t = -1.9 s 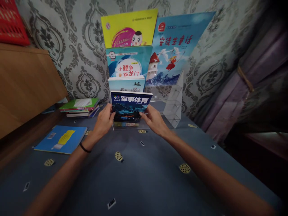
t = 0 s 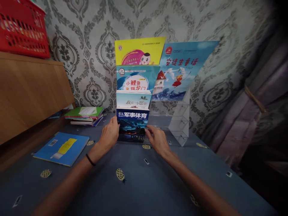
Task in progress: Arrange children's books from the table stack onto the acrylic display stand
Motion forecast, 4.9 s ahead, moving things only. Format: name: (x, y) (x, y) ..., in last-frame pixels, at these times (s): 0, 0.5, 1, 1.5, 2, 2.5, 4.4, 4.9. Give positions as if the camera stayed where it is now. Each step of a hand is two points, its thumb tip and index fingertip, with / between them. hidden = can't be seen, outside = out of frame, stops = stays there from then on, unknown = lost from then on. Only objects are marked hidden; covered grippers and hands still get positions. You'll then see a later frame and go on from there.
blue book with yellow heart: (63, 148) (63, 148) (63, 148) (63, 148) (63, 148) (63, 148) hidden (122, 197)
right hand: (146, 129)/(142, 128) (146, 129)/(142, 129) (146, 129)/(143, 130) (146, 129)/(144, 132) (146, 129)/(144, 130) (145, 130)/(144, 128) (133, 171)/(128, 170) (137, 163)/(131, 158)

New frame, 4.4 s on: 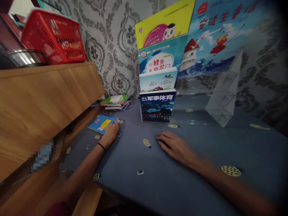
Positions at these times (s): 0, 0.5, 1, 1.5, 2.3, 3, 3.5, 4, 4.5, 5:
blue book with yellow heart: hidden (149, 159) (152, 161) (150, 162) (134, 151) (143, 143) (144, 143) (145, 143) (146, 134) (141, 145)
right hand: (159, 141)/(154, 141) (163, 135)/(157, 132) (161, 154)/(159, 147) (154, 183)/(152, 158) (141, 149)/(140, 148) (150, 139)/(152, 129) (150, 139)/(152, 129) (151, 141)/(153, 131) (170, 123)/(156, 134) (150, 134)/(149, 134)

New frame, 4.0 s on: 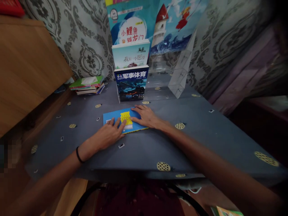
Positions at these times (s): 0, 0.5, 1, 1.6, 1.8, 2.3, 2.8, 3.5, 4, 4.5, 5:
blue book with yellow heart: (125, 121) (124, 110) (121, 121) (125, 128) stops
left hand: (124, 134)/(126, 123) (107, 116)/(109, 117) (109, 122)/(106, 126) (108, 119)/(112, 118) (108, 119)/(113, 117) (108, 119)/(112, 117) (118, 119)/(121, 116) (135, 128)/(139, 119) (138, 139)/(145, 130) (139, 145)/(148, 142) (109, 111)/(114, 109)
right hand: (129, 118)/(131, 109) (145, 98)/(133, 110) (128, 110)/(127, 111) (106, 123)/(104, 113) (103, 124)/(103, 113) (111, 120)/(112, 111) (132, 102)/(126, 100) (132, 101)/(126, 102) (130, 102)/(125, 105) (128, 106)/(124, 109) (112, 130)/(109, 124)

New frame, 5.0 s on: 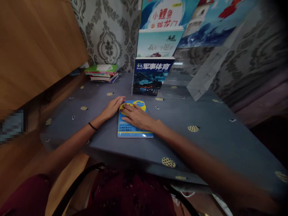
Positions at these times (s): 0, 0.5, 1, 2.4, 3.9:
blue book with yellow heart: (135, 118) (135, 118) (133, 119) (138, 104) (124, 115)
left hand: (122, 99)/(127, 99) (124, 105)/(128, 103) (124, 109)/(125, 104) (123, 85)/(127, 86) (122, 105)/(125, 103)
right hand: (121, 118)/(119, 112) (117, 138)/(113, 129) (131, 133)/(131, 121) (152, 100)/(150, 96) (138, 113)/(142, 122)

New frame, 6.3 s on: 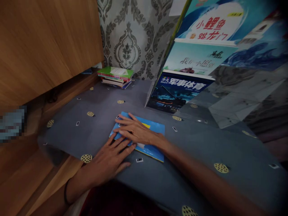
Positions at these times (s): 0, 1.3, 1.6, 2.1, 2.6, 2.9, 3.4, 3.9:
blue book with yellow heart: (140, 134) (140, 133) (140, 133) (140, 133) (141, 134) (142, 131) (139, 123) (155, 107)
left hand: (129, 162)/(136, 146) (140, 152)/(146, 137) (153, 164)/(165, 155) (145, 156)/(151, 141) (147, 158)/(151, 139) (151, 153)/(150, 141) (150, 129)/(149, 129) (136, 92)/(137, 99)
right hand: (119, 132)/(112, 129) (158, 137)/(151, 124) (162, 137)/(154, 125) (153, 153)/(150, 135) (160, 166)/(150, 151) (163, 155)/(152, 144) (157, 126)/(154, 120) (158, 117)/(150, 114)

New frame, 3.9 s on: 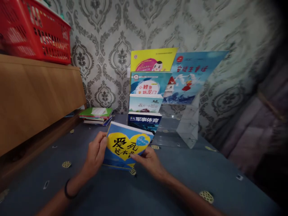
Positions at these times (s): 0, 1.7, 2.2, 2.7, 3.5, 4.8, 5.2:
blue book with yellow heart: (126, 146) (137, 146) (133, 146) (136, 147) (142, 121) (144, 122) (142, 125)
left hand: (107, 137)/(110, 141) (122, 153)/(114, 141) (120, 151)/(115, 139) (117, 150)/(113, 146) (128, 125)/(125, 126) (133, 124)/(129, 125) (129, 127)/(128, 126)

